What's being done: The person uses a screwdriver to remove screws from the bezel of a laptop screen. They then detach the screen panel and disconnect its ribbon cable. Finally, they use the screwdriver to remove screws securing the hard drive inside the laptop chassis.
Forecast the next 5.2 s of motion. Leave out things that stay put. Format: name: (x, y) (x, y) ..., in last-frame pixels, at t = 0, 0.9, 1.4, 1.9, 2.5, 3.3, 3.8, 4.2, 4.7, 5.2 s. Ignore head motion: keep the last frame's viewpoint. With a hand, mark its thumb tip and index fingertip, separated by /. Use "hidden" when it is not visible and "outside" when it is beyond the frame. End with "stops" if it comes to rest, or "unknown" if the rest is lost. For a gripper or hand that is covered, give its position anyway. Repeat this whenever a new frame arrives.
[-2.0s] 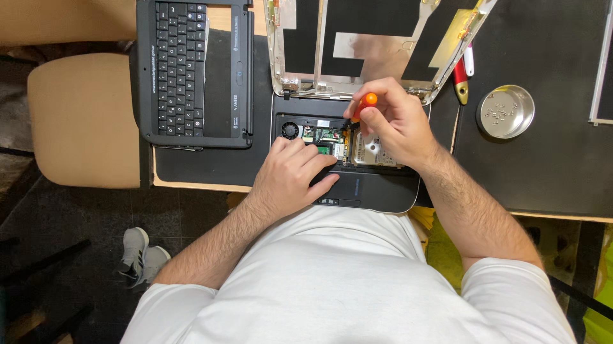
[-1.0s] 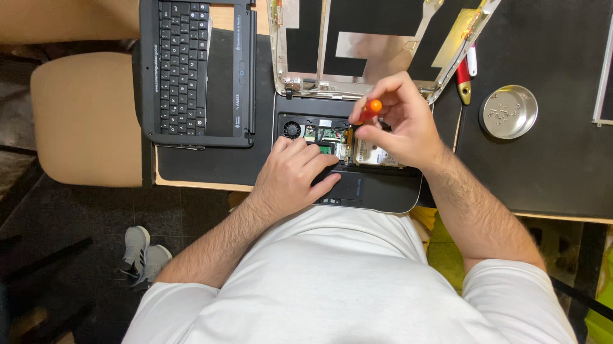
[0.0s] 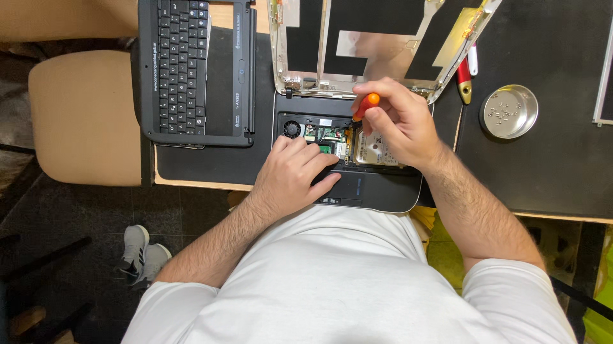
red and orange screwdriver: (365, 107) (365, 108) (367, 116) (369, 113) (367, 111) (367, 106) (375, 170) (362, 176) stops
right hand: (370, 109)/(357, 90) (370, 109)/(357, 93) (366, 119)/(359, 106) (375, 112)/(368, 101) (379, 100)/(360, 99) (385, 100)/(360, 93) (356, 156)/(351, 152) (352, 161)/(345, 156) (351, 165)/(346, 161) (352, 167)/(346, 161)

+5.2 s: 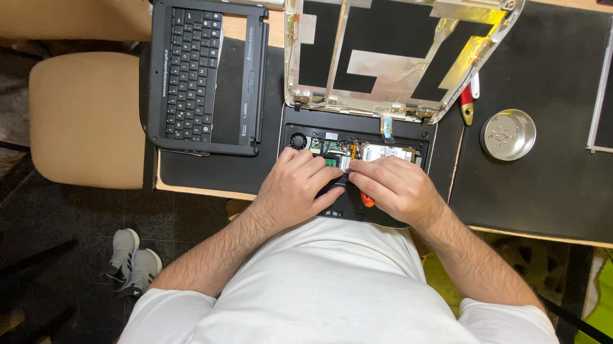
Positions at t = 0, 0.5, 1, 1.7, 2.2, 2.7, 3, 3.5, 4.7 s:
red and orange screwdriver: (367, 197) (366, 195) (366, 195) (387, 172) (391, 163) (374, 130) (372, 128) (373, 132) (376, 131)
right hand: (356, 182)/(351, 176) (355, 180)/(349, 175) (355, 181)/(351, 176) (367, 164)/(364, 161) (368, 156)/(367, 152) (360, 132)/(372, 119) (379, 127)/(373, 104) (387, 127)/(370, 116) (374, 135)/(374, 118)

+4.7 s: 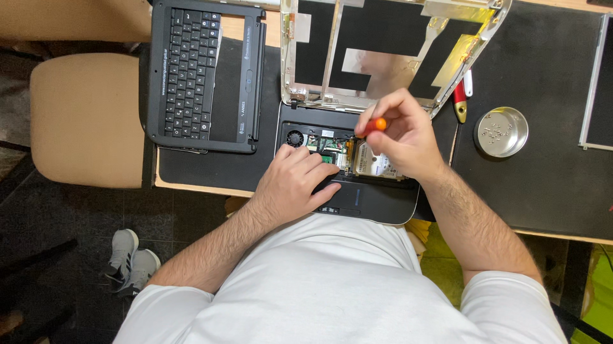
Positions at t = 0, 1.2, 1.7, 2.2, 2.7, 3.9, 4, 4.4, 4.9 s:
red and orange screwdriver: (372, 127) (370, 126) (372, 122) (378, 124) (372, 184) (366, 183) stops
left hand: (341, 185)/(335, 171) (340, 185)/(335, 171) (340, 184)/(335, 171) (352, 163)/(348, 143) (351, 150)/(349, 138) stops
right hand: (369, 130)/(370, 114) (377, 121)/(366, 113) (377, 120)/(366, 112) (394, 125)/(380, 115) (358, 168)/(364, 169) (349, 173)/(359, 167) (349, 173)/(360, 168) (347, 173)/(359, 169) (346, 167)/(358, 167)

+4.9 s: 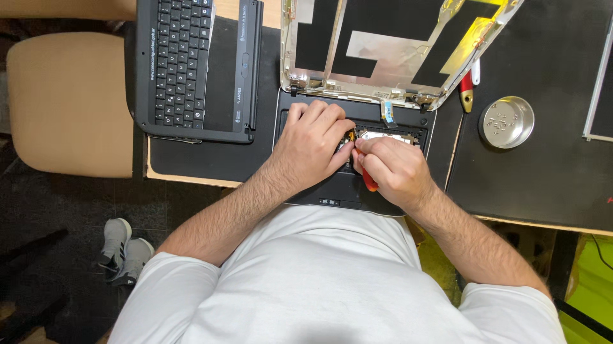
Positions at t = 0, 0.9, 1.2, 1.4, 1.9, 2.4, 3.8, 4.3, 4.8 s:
red and orange screwdriver: (367, 175) (430, 173) (428, 179) (434, 180) (425, 176) (436, 187) hidden hidden hidden
right hand: (347, 158)/(360, 159) (407, 153)/(425, 158) (419, 146)/(421, 159) (426, 149)/(427, 162) (398, 155)/(431, 124) (405, 165)/(409, 138) (397, 166)/(402, 146) (401, 178)/(402, 138) (403, 180)/(404, 132)

